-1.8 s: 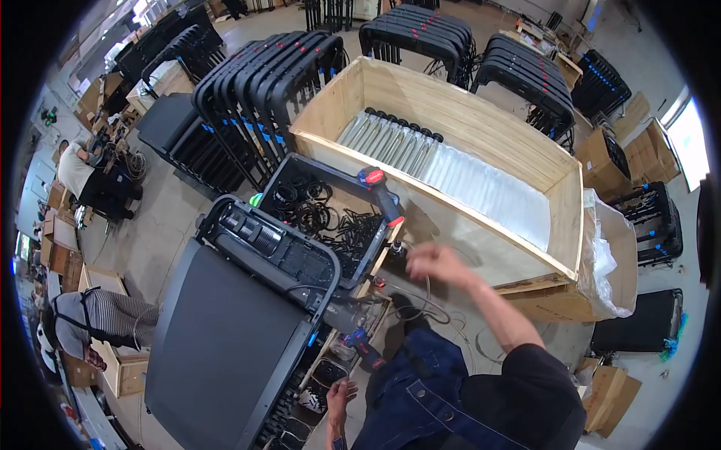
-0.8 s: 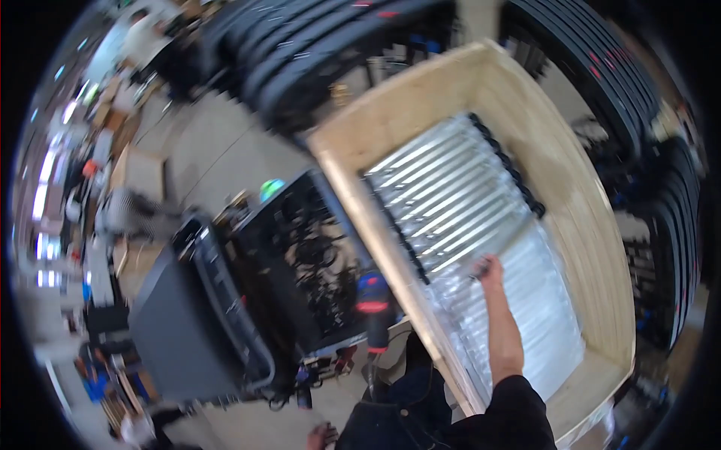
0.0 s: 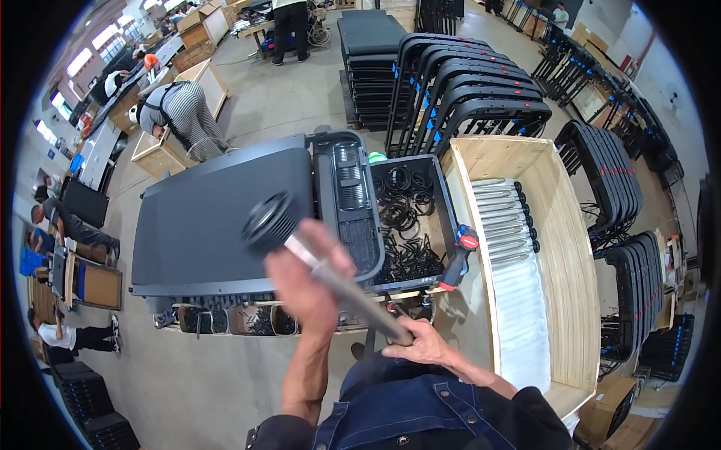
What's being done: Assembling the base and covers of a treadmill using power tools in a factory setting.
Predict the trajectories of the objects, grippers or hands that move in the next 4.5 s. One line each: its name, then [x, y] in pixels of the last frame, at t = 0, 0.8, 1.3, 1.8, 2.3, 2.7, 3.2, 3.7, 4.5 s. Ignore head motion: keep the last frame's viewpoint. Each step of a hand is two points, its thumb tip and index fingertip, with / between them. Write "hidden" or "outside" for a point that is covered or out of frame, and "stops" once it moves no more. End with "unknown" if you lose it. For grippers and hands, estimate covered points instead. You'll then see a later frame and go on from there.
steel roller with black pulley: [332, 281] [357, 272] [368, 290] [335, 344] [326, 238] [281, 129] [276, 132] [267, 137] [312, 130]
black rubber drive belt: hidden [413, 227] [370, 260] [352, 298] [343, 228] [351, 115] [294, 115] [282, 138] [329, 137]
black treadmill base: [248, 219] [248, 219] [248, 219] [248, 219] [248, 219] [247, 227] [241, 239] [265, 231] [265, 231]
left hand: [285, 249]/[323, 232] [366, 286]/[371, 283] [375, 283]/[367, 273] [345, 308]/[344, 292] [336, 229]/[334, 227] [305, 144]/[299, 140] [274, 143]/[267, 137] [313, 290]/[311, 289] [343, 285]/[338, 286]
right hand: [388, 352]/[389, 332] [415, 217]/[415, 222] [385, 254]/[384, 261] [365, 310]/[380, 306] [341, 255]/[337, 208] [335, 113]/[348, 123] [282, 119]/[298, 125] [269, 133]/[281, 139] [325, 132]/[338, 140]

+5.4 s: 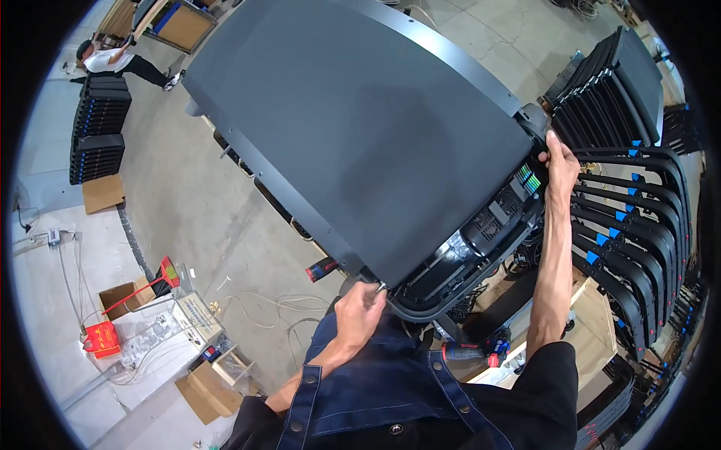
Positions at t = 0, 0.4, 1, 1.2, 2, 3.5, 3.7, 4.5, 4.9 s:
steel roller with black pulley: [539, 144] [526, 144] [518, 142] [522, 145] [539, 128] stops
black rubber drive belt: [542, 146] [528, 151] [529, 138] [531, 142] [548, 128] stops
long black bolt: hidden hidden hidden hidden [483, 256] [420, 294] [414, 289] [413, 272] [409, 268]
left hand: [382, 294]/[374, 289] [373, 297]/[359, 291] [510, 145]/[524, 121] [510, 149]/[525, 127] [525, 122]/[539, 110] [379, 264]/[398, 264] [383, 251]/[401, 250] [384, 250]/[398, 257] [381, 262]/[390, 258]
right hand: [548, 131]/[541, 146] [541, 143]/[534, 164] [518, 166]/[532, 160] [530, 168]/[538, 168] [484, 257]/[485, 260] [418, 304]/[423, 299] [411, 300]/[418, 302] [411, 292]/[413, 288] [408, 290]/[409, 286]

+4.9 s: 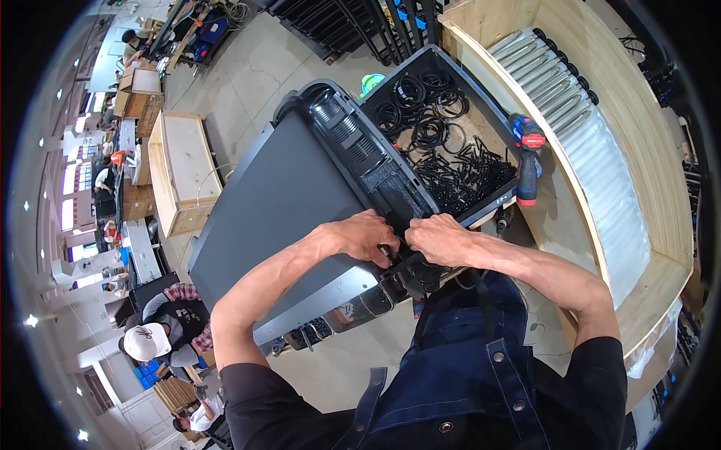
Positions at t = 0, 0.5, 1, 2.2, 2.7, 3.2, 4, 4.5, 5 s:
blue and red cordless drill with long bit: [527, 150] [527, 150] [523, 144] [516, 227] [511, 213] [496, 200] [532, 159] [529, 147] [516, 157]
left hand: [385, 267]/[390, 257] [389, 262]/[387, 255] [384, 267]/[385, 260] [388, 262]/[391, 258] [389, 263]/[389, 258] [395, 227]/[396, 214] [338, 274]/[327, 264] [388, 298]/[395, 282] outside
right hand: [424, 247]/[422, 245] [415, 253]/[413, 251] [522, 172]/[538, 159] [513, 253]/[510, 241] [510, 238]/[507, 225] [502, 228]/[497, 218] [522, 172]/[526, 155] [528, 165]/[536, 150] [541, 207]/[554, 187]

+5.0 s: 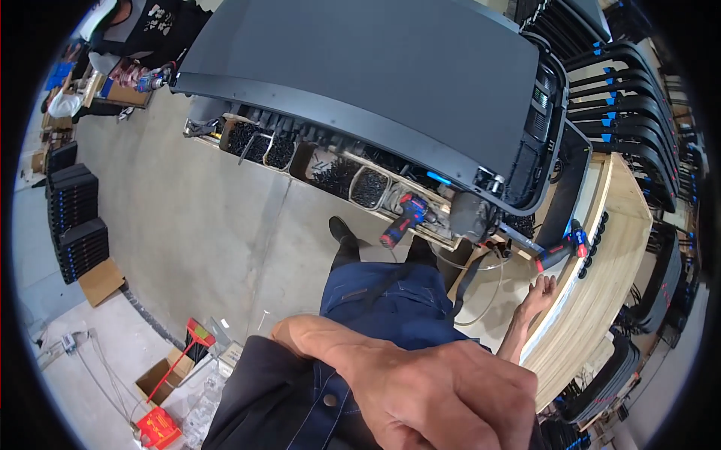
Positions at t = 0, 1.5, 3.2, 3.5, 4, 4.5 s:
black treadmill base: [377, 79] [367, 80] [361, 52] [362, 48] [359, 40] [367, 38]
left hand: outside [292, 71]/[288, 60] [300, 68]/[296, 60] [296, 68]/[291, 61] [297, 71]/[292, 64] unknown
right hand: [542, 277]/[551, 277] [426, 161]/[413, 155] [437, 147]/[427, 137] [437, 142]/[428, 134] [430, 144]/[428, 134] [432, 142]/[432, 139]

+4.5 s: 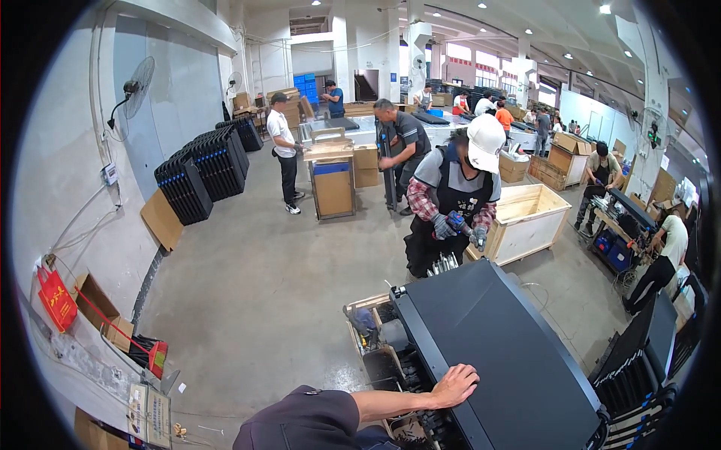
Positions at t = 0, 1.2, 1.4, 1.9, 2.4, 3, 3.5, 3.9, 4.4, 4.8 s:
black treadmill base: [501, 360] [501, 379] stops
right hand: outside outside outside outside outside outside outside outside outside outside/[474, 444]

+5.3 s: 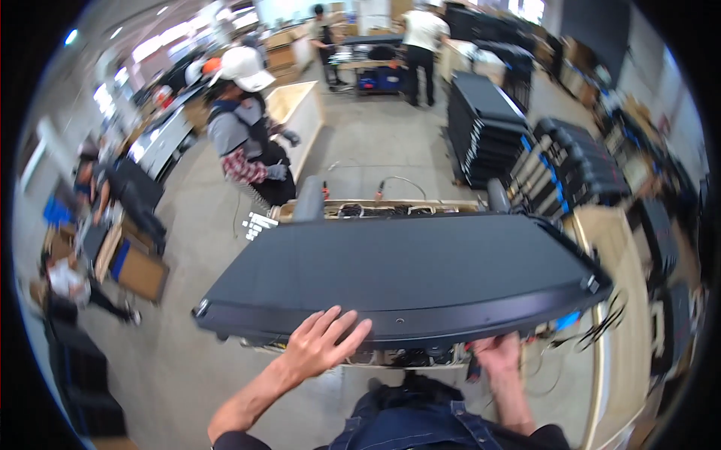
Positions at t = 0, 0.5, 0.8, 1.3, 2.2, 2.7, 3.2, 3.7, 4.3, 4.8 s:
black treadmill base: [406, 279] [431, 203] [424, 221] [434, 270] [422, 263] [417, 267] stops
blue and red cordless drill with short bit: [475, 366] [475, 366] [475, 366] [475, 366] [476, 359] [468, 366] [497, 377] [503, 359] [511, 343] [524, 329]
small black screw: hidden hidden hidden hidden hidden hidden hidden [430, 360] [430, 348] [481, 338]
left hand: [349, 343]/[363, 322] [374, 125]/[354, 113] [366, 116]/[349, 123] [375, 181]/[372, 182] [362, 298]/[358, 286] [441, 364]/[437, 353] [432, 371]/[432, 368] [437, 365]/[438, 366] [441, 359]/[438, 356] [475, 340]/[476, 336]
right hand: [501, 313]/[492, 308] [462, 286]/[460, 284] [462, 288]/[457, 279] [454, 329]/[448, 326] [466, 382]/[476, 370] [462, 368]/[486, 353] [512, 382]/[501, 365] [504, 375]/[501, 366] [509, 361]/[507, 349] [526, 347]/[517, 336]

